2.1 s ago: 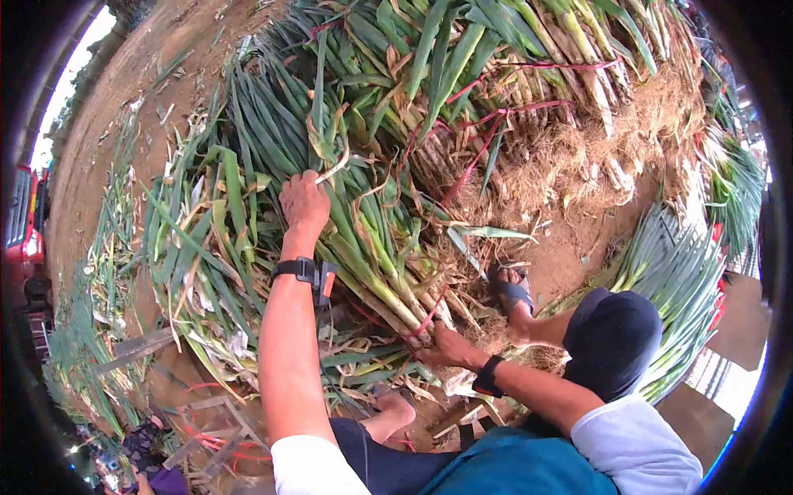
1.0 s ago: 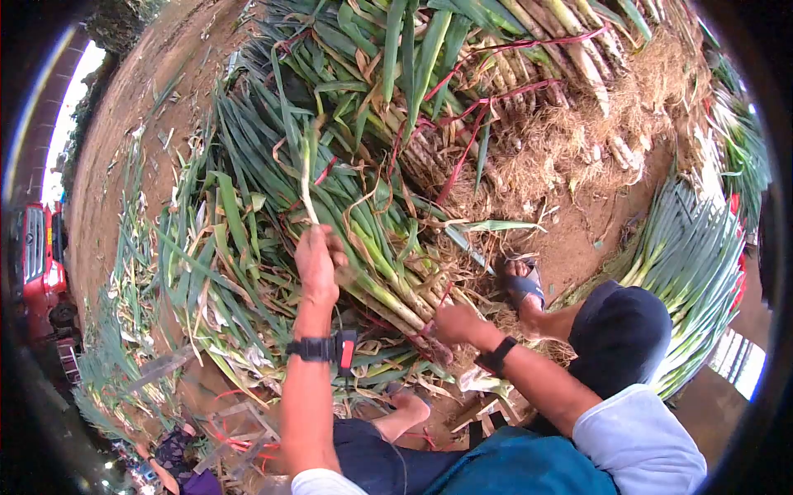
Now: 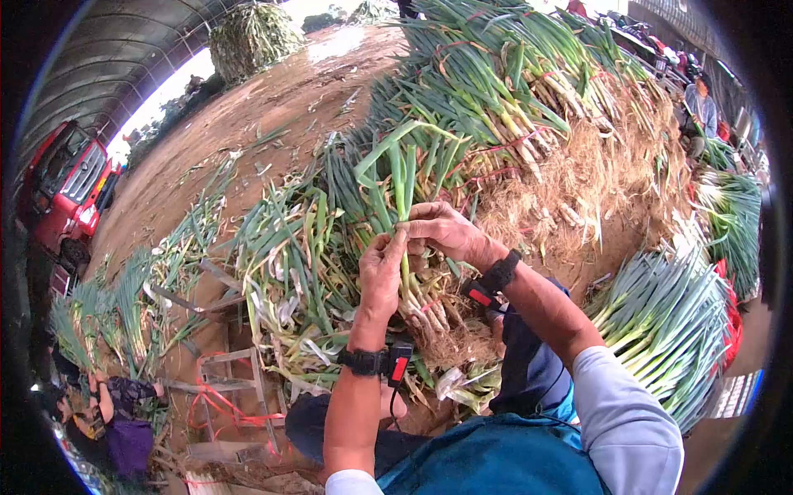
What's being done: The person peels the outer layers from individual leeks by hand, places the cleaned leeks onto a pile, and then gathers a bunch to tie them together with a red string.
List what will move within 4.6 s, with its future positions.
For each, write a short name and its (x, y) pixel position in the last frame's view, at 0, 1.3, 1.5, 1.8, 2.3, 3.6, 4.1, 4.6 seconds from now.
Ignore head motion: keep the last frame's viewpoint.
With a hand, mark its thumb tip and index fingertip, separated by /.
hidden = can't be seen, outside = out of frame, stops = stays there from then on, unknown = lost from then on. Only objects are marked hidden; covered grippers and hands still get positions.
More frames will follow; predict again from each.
thin curved leek: (403, 225) (451, 197) (458, 201) (459, 201) (476, 188) (547, 174) (543, 185) (546, 184)
left hand: (399, 237)/(410, 238) (438, 256)/(429, 251) (438, 259)/(431, 256) (430, 252)/(440, 260) (389, 315)/(382, 317) (397, 291)/(383, 269) (498, 264)/(484, 255) (503, 249)/(508, 253)
right hand: (406, 224)/(402, 228) (464, 172)/(461, 176) (465, 173)/(464, 181) (464, 181)/(460, 188) (489, 161)/(483, 169) (564, 162)/(555, 166) (570, 174)/(559, 177) (571, 169)/(561, 173)

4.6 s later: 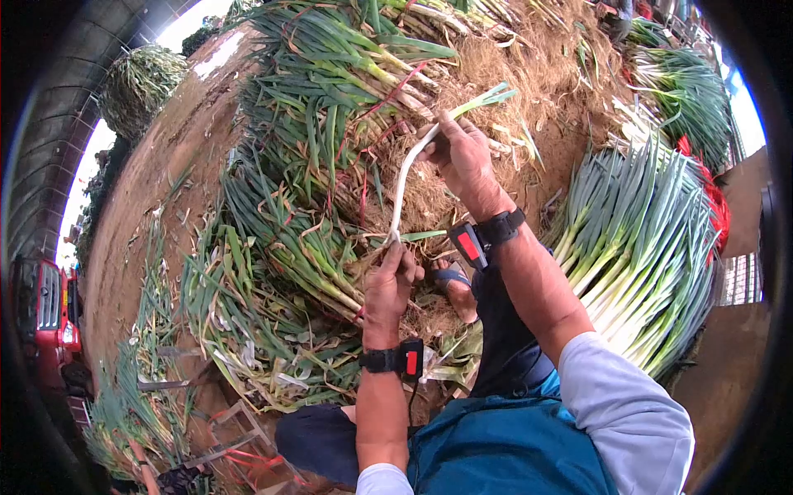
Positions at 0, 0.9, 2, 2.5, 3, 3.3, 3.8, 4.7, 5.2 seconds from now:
thin curved leek: (420, 145) (647, 74) hidden hidden hidden hidden hidden hidden hidden
bundle of unpeeled leeks: (306, 257) (306, 257) (306, 257) (306, 259) (302, 266) (305, 262) (287, 211) (312, 255) (312, 255)
red tie string: hidden hidden hidden (278, 222) (269, 234) (264, 241) (203, 203) hidden hidden
left hand: (393, 246)/(404, 246) (273, 337)/(266, 338) (341, 334)/(345, 332) (358, 296)/(331, 311) (365, 316)/(355, 313) (361, 315)/(354, 312) (323, 279)/(317, 274) (370, 303)/(365, 299) (382, 314)/(374, 311)
right hand: (448, 112)/(437, 122) (659, 85)/(653, 89) (383, 306)/(384, 301) (317, 238)/(320, 237) (283, 233)/(278, 233) (277, 240)/(278, 237) (208, 179)/(212, 178) (534, 309)/(532, 315) (551, 213)/(552, 217)

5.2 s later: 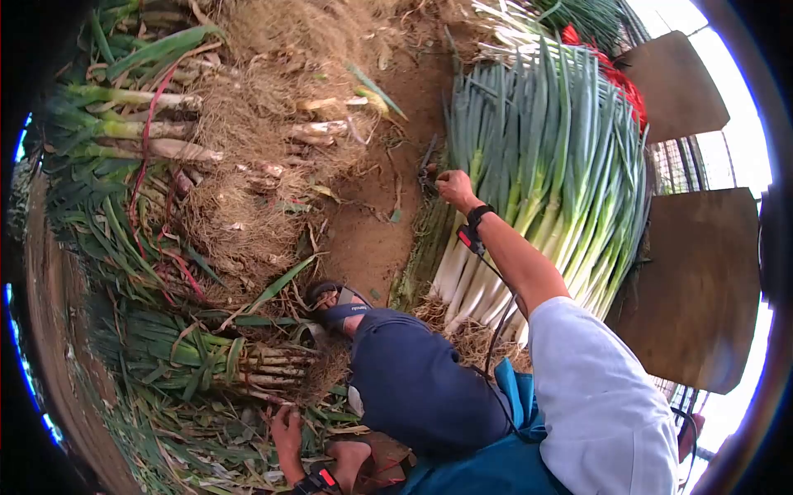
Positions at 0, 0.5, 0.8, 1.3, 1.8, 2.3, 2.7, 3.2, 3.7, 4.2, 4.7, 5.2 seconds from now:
red tie string: (280, 384) (280, 384) (280, 384) (249, 376) (255, 374) (253, 379) (252, 385) (226, 412) (132, 463) (139, 415) (144, 414) (143, 408)
red tie string: hidden hidden hidden hidden hidden hidden hidden hidden (109, 400) (109, 348) (116, 348) (116, 364)
small knife: (428, 165) (430, 153) (432, 147) (423, 157) (408, 173) (220, 396) (255, 390) (125, 375) (151, 349) (147, 349) (121, 340) (130, 342)
left hand: (294, 412)/(285, 405) (305, 411)/(294, 404) (261, 397)/(253, 392) (257, 388)/(244, 382) (257, 390)/(256, 388) (250, 397)/(254, 391) (250, 401)/(253, 397) (225, 423)/(231, 419) (147, 449)/(146, 448) (122, 351)/(122, 345) stops
right hand: (434, 181)/(436, 183) (425, 158)/(438, 159) (427, 152)/(432, 158) (429, 154)/(439, 154) (406, 154)/(400, 152) (235, 397)/(243, 390) (264, 390)/(267, 383) (134, 386)/(142, 377) (158, 353)/(166, 345) (155, 348)/(165, 350) (127, 340)/(136, 340) (136, 339)/(139, 335)

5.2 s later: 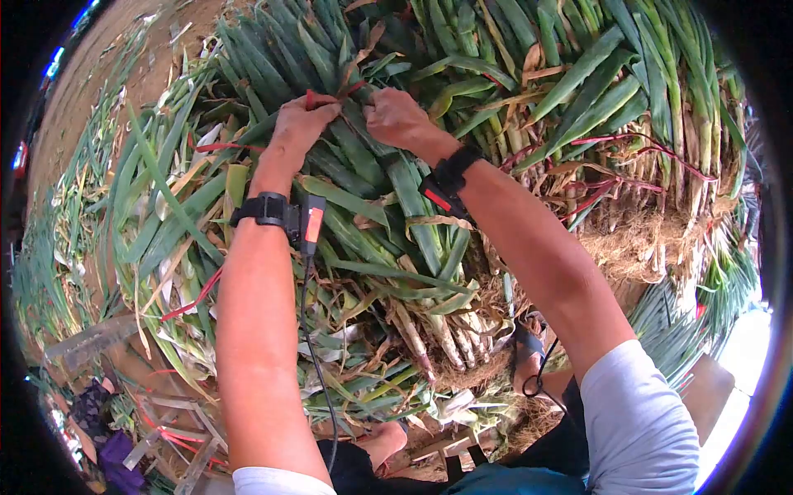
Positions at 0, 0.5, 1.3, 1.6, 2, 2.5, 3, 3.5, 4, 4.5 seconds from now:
red tie string: (223, 186) (225, 178) hidden hidden outside hidden hidden hidden hidden hidden
red tie string: (322, 99) (324, 109) hidden hidden outside hidden hidden hidden hidden hidden
small knife: (353, 105) (456, 124) (635, 199) (670, 197) (724, 256) (673, 297) (651, 310) (640, 317) (658, 297) (658, 297)
right hand: (368, 118)/(373, 120) outside (676, 267)/(669, 264) (676, 365)/(673, 329) (681, 468)/(684, 446) unknown

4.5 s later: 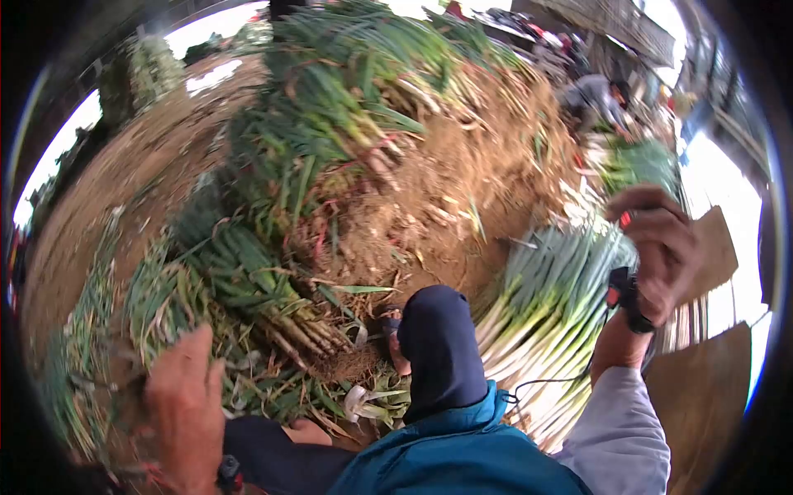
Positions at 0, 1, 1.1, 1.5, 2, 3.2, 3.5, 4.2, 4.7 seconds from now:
thick long-leaved leek: hidden hidden hidden hidden hidden (274, 312) (274, 296) (215, 211) (230, 326)
right hand: (630, 243)/(623, 233) (506, 379)/(498, 388) (498, 401)/(487, 422) (284, 299)/(284, 295) (308, 342)/(307, 328) (293, 343)/(298, 342) (288, 317)/(290, 318) (301, 287)/(302, 271) (335, 400)/(329, 379)

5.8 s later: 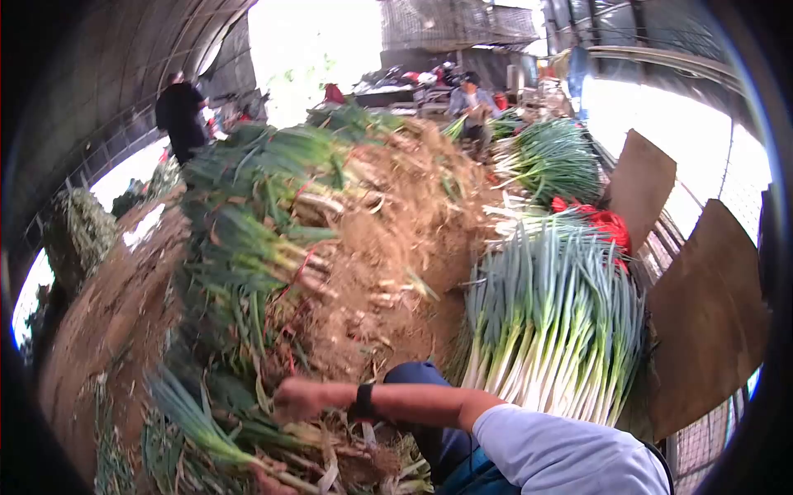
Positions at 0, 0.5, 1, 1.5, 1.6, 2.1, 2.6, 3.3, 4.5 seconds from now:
thick long-leaved leek: (238, 458) (257, 418) (260, 362) (252, 358) (251, 366) (251, 363) (250, 355) (255, 366) (326, 299)
left hand: (256, 456)/(261, 449) (282, 448)/(285, 442) (281, 467)/(281, 471) (282, 423)/(283, 427) (280, 428)/(281, 431) (279, 432)/(282, 433) (285, 429)/(297, 433) (273, 413)/(282, 412) (239, 467)/(209, 460)
right hand: (282, 418)/(288, 409) (242, 409)/(241, 405) (253, 343)/(250, 340) (257, 362)/(258, 358) (259, 369)/(259, 362) (254, 379)/(258, 373) (242, 397)/(241, 393) (243, 372)/(245, 367) (325, 268)/(321, 271)

